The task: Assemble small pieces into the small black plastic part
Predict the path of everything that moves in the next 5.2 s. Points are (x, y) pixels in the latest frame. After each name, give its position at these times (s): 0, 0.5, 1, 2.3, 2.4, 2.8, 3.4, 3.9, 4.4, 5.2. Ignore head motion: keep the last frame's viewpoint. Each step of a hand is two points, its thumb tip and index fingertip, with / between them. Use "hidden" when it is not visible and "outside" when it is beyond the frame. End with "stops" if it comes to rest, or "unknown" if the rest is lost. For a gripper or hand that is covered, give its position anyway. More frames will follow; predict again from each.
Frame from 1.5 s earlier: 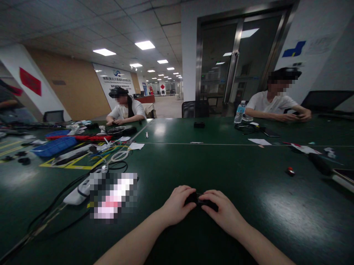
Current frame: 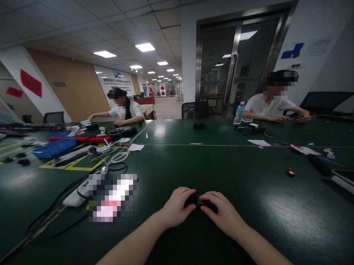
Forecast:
small dark metallic piece: (200, 202) (200, 203) (200, 203) (200, 202) (200, 203) (201, 202) (200, 202) (201, 201) (201, 201) (210, 189)
right hand: (203, 207)/(199, 200) (203, 208)/(198, 200) (202, 208)/(199, 201) (202, 207)/(199, 201) (202, 207)/(199, 201) (203, 207)/(199, 201) (203, 207)/(199, 201) (203, 207)/(199, 201) (204, 206)/(199, 200) (211, 193)/(208, 187)

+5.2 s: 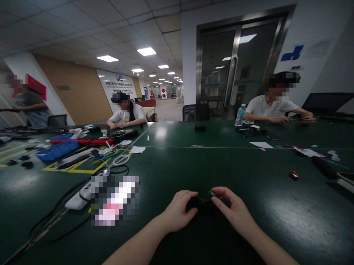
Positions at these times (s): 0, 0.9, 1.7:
small dark metallic piece: (212, 193) (225, 184) (230, 183)
right hand: (214, 197)/(210, 191) (227, 187)/(225, 180) (233, 184)/(231, 179)

